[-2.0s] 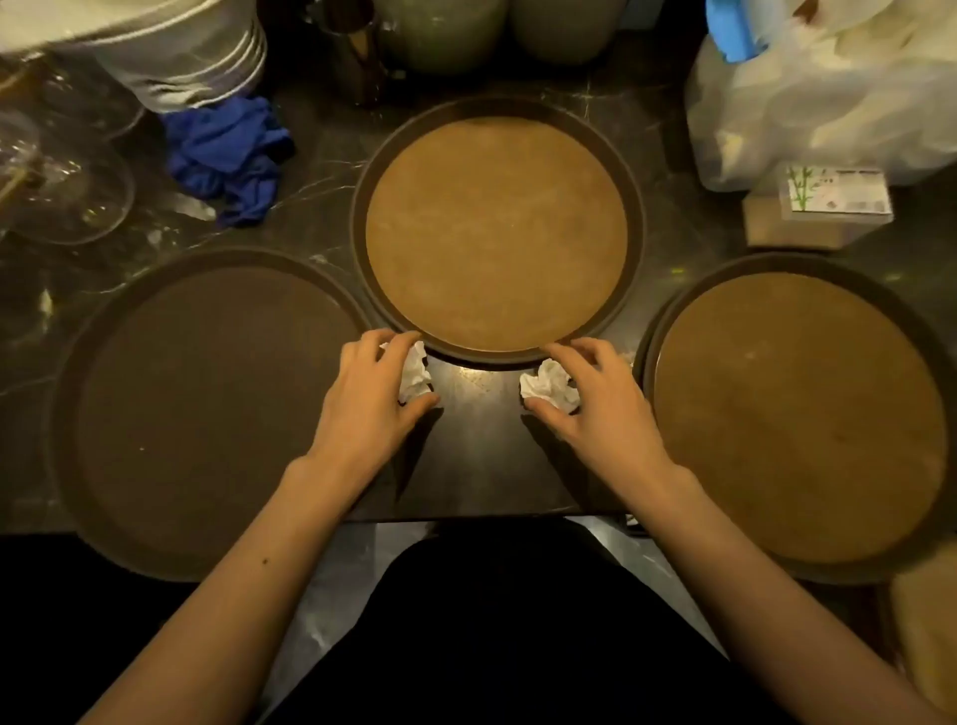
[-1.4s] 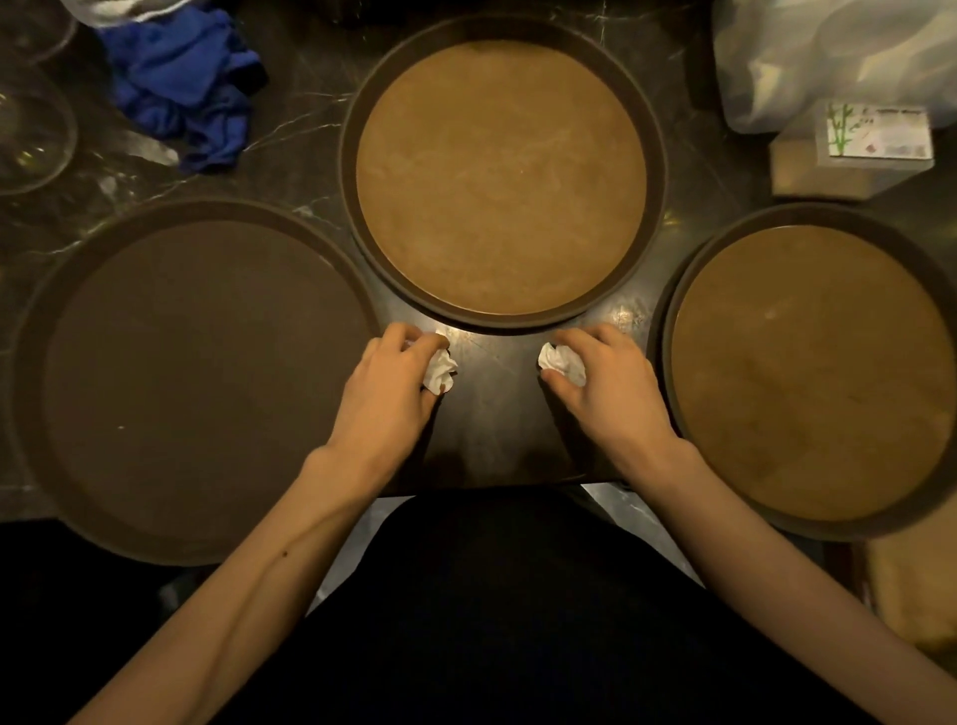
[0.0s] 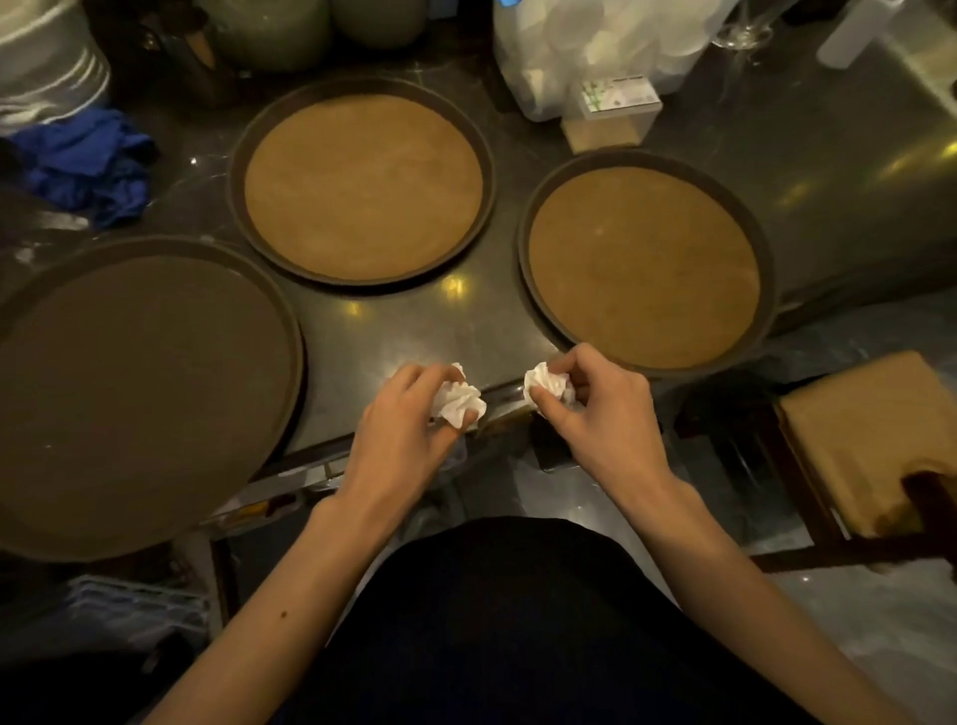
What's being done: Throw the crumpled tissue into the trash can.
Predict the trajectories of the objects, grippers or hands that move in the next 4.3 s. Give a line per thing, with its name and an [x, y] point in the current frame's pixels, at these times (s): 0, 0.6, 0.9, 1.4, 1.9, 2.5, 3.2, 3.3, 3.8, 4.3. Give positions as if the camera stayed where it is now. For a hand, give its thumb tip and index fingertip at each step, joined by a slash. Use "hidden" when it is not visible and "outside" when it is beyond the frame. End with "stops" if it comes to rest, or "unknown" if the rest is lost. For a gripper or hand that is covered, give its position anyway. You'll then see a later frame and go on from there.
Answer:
crumpled white tissue: [458, 401] [731, 551] [722, 546] [711, 512] [761, 472] [642, 436] [586, 429] [584, 430] [578, 436] [578, 436]
crumpled white tissue: [546, 384] [817, 564] [807, 562] [783, 537] [816, 491] [680, 449] [617, 429] stops
left hand: [473, 412]/[462, 380] [770, 591]/[762, 552] [758, 579]/[748, 537] [756, 538]/[739, 501] [825, 483]/[797, 455] [680, 435]/[661, 427] [616, 432]/[604, 425] [616, 433]/[602, 425] [610, 437]/[593, 423] [628, 444]/[614, 437]
right hand: [532, 389]/[552, 381] [838, 588]/[849, 546] [827, 580]/[833, 552] [811, 545]/[813, 525] [858, 488]/[854, 474] [704, 441]/[703, 434] [641, 423]/[642, 421] [640, 424]/[641, 422] [638, 432]/[643, 421] [667, 448]/[664, 437]

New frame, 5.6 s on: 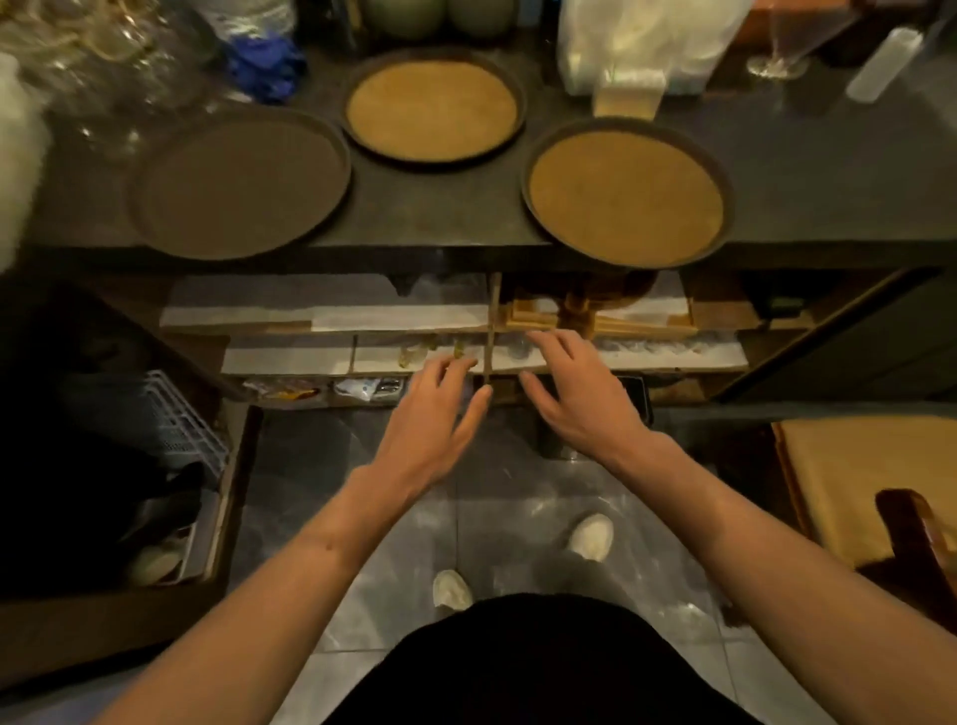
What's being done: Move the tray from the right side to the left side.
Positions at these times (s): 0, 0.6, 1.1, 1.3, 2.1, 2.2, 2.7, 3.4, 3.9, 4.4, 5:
round tan-lined serving tray: [627, 194] [627, 194] [627, 194] [627, 194] [622, 195] [622, 196] [640, 195] [484, 206] [293, 295] [259, 252] [257, 191]
left hand: [487, 388]/[476, 358] [528, 212]/[507, 183] [612, 137]/[578, 119] [600, 138]/[567, 121] [568, 172]/[521, 146] [570, 174]/[519, 153] [582, 168]/[525, 159] [400, 211]/[326, 210] [183, 322]/[96, 344] [156, 271]/[77, 290] [169, 201]/[105, 212]
right hand: [522, 372]/[527, 332] [606, 202]/[625, 151] [707, 135]/[732, 94] [707, 142]/[736, 107] [693, 204]/[741, 196] [690, 206]/[741, 198] [716, 186]/[753, 183] [568, 163]/[598, 139] [375, 225]/[407, 188] [335, 193]/[366, 163] [327, 150]/[355, 134]

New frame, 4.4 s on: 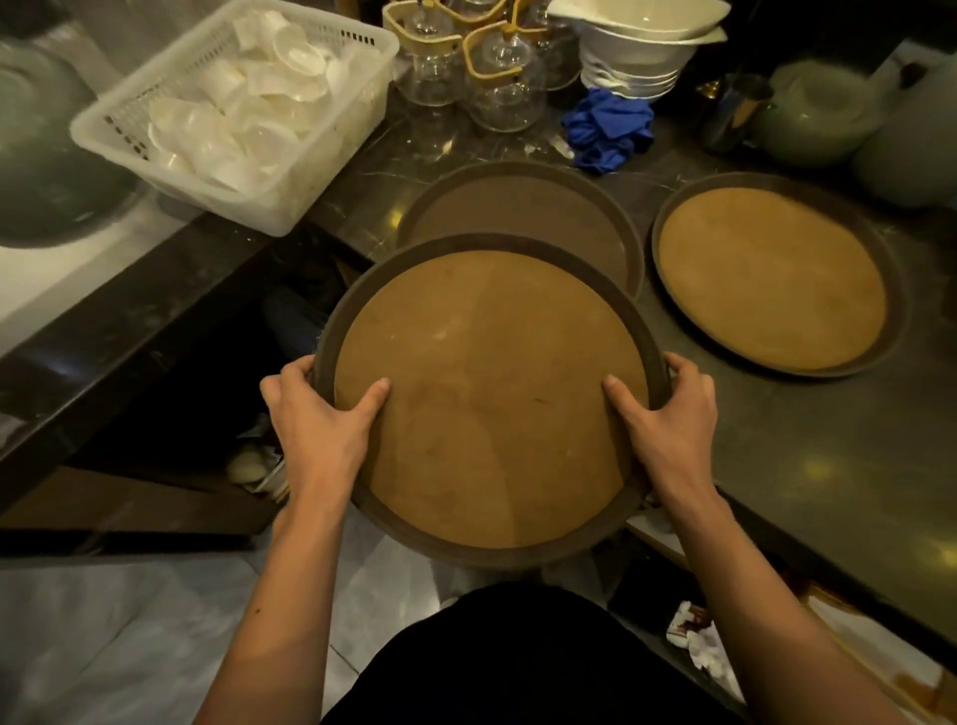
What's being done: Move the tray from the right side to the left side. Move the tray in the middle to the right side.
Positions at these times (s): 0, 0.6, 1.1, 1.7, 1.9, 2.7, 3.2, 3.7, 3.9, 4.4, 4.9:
round tan-lined serving tray: [490, 399] [524, 296] [505, 258] [509, 261] [509, 262] [508, 263] [498, 258] stops
left hand: [385, 375]/[311, 351] [439, 268]/[380, 249] [433, 229]/[397, 208] [438, 239]/[405, 216] [439, 241]/[403, 216] [440, 237]/[401, 209] [466, 245]/[444, 215] [663, 346]/[655, 302] [712, 341]/[707, 294] [740, 240]/[734, 209] [726, 216]/[710, 184]
right hand: [610, 374]/[665, 347] [624, 285]/[665, 274] [598, 267]/[642, 266] [599, 270]/[648, 266] [599, 274]/[650, 267] [603, 275]/[652, 274] [622, 303]/[652, 288] [769, 407]/[813, 380] [821, 406]/[872, 383] [840, 308]/[894, 290] [862, 275]/[915, 259]

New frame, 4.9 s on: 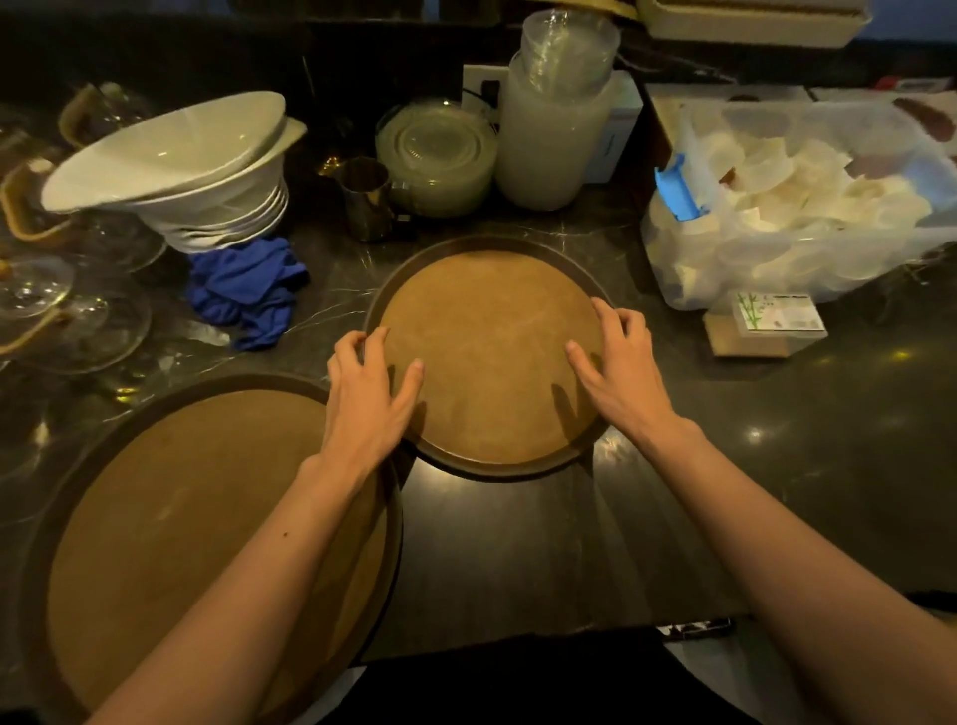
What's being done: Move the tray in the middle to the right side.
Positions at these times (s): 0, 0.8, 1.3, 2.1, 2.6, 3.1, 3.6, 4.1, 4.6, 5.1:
round light tan-lined serving tray: [490, 357] [498, 352] [506, 373] [437, 499] [326, 638] [206, 623] [227, 572] [234, 553] [227, 557] [225, 559]
left hand: [420, 361]/[385, 323] [428, 344]/[362, 314] [421, 350]/[355, 317] [302, 495]/[193, 452] outside [31, 687]/outside [94, 626]/outside [111, 606]/[9, 616] [102, 606]/outside [98, 599]/[10, 606]
right hand: [569, 341]/[597, 296] [588, 331]/[627, 305] [602, 347]/[645, 317] [572, 432]/[622, 378] [438, 511]/[470, 431] [323, 507]/[365, 454] [333, 475]/[370, 430] [329, 462]/[368, 414] [325, 459]/[369, 408] [330, 482]/[380, 425]

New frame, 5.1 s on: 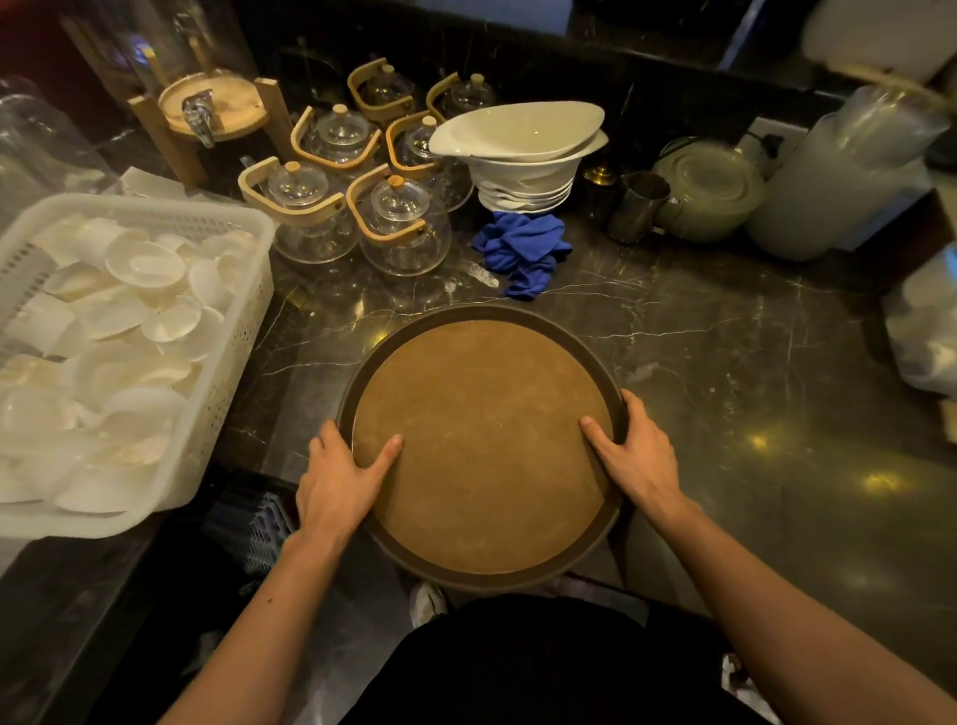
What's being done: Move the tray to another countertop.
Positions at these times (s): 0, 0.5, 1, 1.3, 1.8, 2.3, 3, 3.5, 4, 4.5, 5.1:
round light tan-lined serving tray: [481, 445] [477, 433] [568, 428] [691, 519] outside hidden hidden hidden hidden hidden hidden
left hand: [401, 434]/[330, 419] [390, 411]/[337, 389] [446, 397]/[381, 357] [565, 531]/[451, 463] outside unknown
right hand: [583, 415]/[621, 388] [598, 408]/[651, 377] [740, 401]/[808, 351] [896, 459]/[943, 378] outside/[792, 572] unknown

